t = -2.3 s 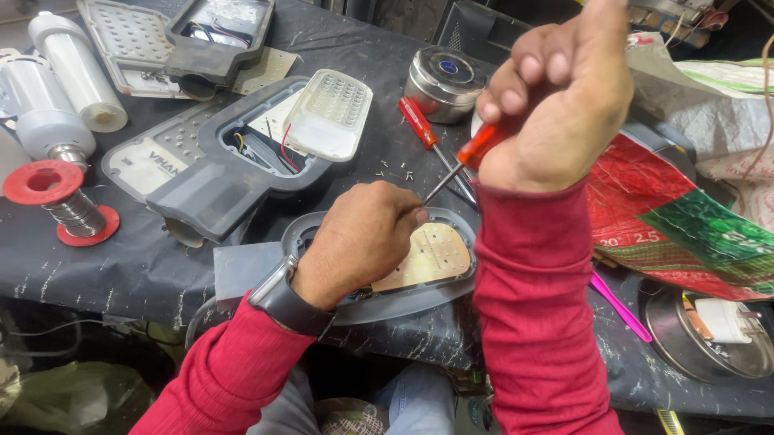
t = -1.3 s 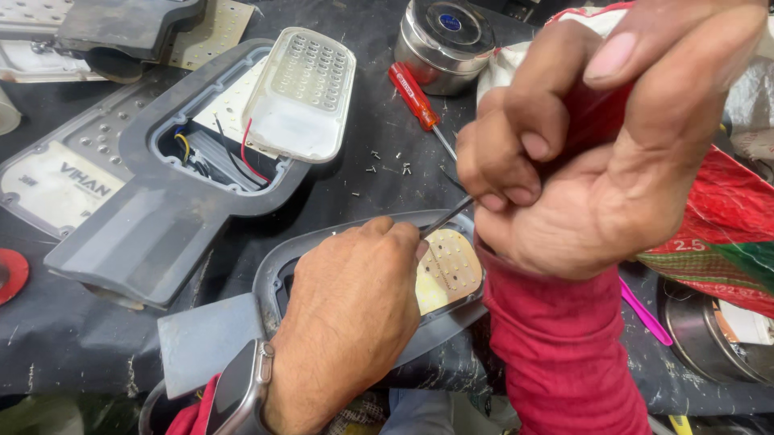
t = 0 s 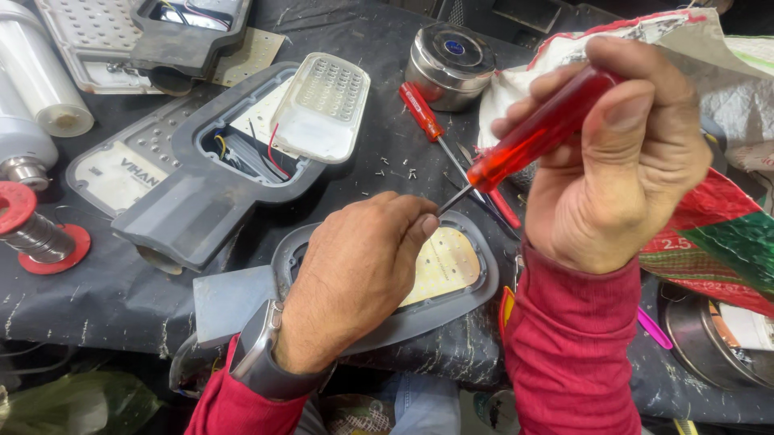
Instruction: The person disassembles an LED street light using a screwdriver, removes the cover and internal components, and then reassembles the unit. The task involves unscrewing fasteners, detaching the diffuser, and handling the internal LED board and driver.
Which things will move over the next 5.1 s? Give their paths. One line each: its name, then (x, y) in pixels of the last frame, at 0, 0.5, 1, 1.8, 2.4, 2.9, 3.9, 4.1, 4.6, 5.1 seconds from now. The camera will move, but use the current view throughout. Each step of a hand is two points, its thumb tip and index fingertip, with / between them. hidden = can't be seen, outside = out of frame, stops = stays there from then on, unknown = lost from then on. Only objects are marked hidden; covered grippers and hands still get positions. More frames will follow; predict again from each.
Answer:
large red-handled screwdriver: (498, 163) (473, 171) (469, 154) (574, 124) (580, 129) (481, 155) (467, 160) stops
yellowish LED board with metal back: (435, 266) (435, 266) (435, 266) (435, 266) (435, 266) (435, 266) (410, 276) (422, 286) (418, 287) (444, 270)
left hand: (428, 225)/(427, 220) (424, 229)/(399, 231) (381, 263)/(376, 268) (432, 177)/(404, 184) (404, 160)/(413, 151) (370, 323)/(395, 305) (382, 271)/(356, 240) (392, 271)/(357, 222) (390, 267)/(364, 227) (430, 344)/(418, 300)
right hand: (619, 119)/(592, 89) (413, 215)/(422, 162) (421, 207)/(426, 178) (546, 166)/(548, 140) (555, 165)/(554, 146) (504, 186)/(506, 168) (401, 210)/(417, 222) (400, 271)/(407, 220) (412, 303)/(411, 236) (456, 281)/(454, 266)

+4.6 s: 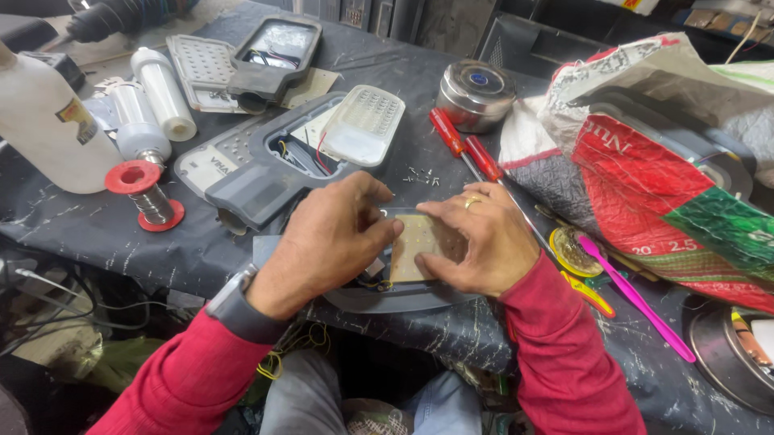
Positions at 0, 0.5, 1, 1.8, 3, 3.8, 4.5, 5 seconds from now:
yellowish LED board with metal back: (423, 247) (434, 217) (449, 169) (336, 76) (342, 83) (341, 80) (325, 85) (315, 88)
left hand: (400, 224)/(384, 198) (420, 265)/(413, 235) (422, 206)/(419, 197) (308, 86)/(301, 88) (317, 76)/(322, 68) (310, 101)/(325, 91) (333, 103)/(329, 99) (290, 88)/(275, 66)
right hand: (421, 264)/(420, 209) (452, 240)/(447, 222) (461, 196)/(463, 171) (474, 186)/(494, 159) (457, 183)/(477, 165) (463, 179)/(482, 158) (471, 184)/(489, 164) (478, 179)/(494, 161)

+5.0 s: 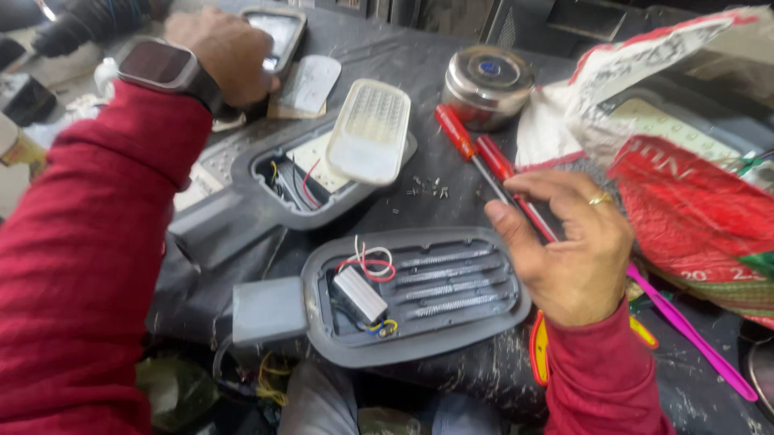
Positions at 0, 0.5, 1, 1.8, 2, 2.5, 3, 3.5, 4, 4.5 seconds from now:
clear plastic diffuser cover: (369, 132) (369, 132) (369, 132) (369, 132) (369, 132) (369, 132) (369, 132) (363, 113) (409, 88) (418, 91)
grey street light housing with white LED board: (284, 185) (284, 185) (284, 185) (284, 185) (284, 185) (284, 185) (277, 180) (272, 183) (299, 175) (304, 192)
right hand: (494, 205)/(515, 183) (498, 194)/(514, 187) (512, 191)/(510, 197) (500, 195)/(498, 194) (481, 199)/(489, 197) (470, 206)/(487, 197) (405, 209)/(401, 176) (385, 161)/(382, 146) (450, 117)/(454, 104) (455, 140)/(453, 119)

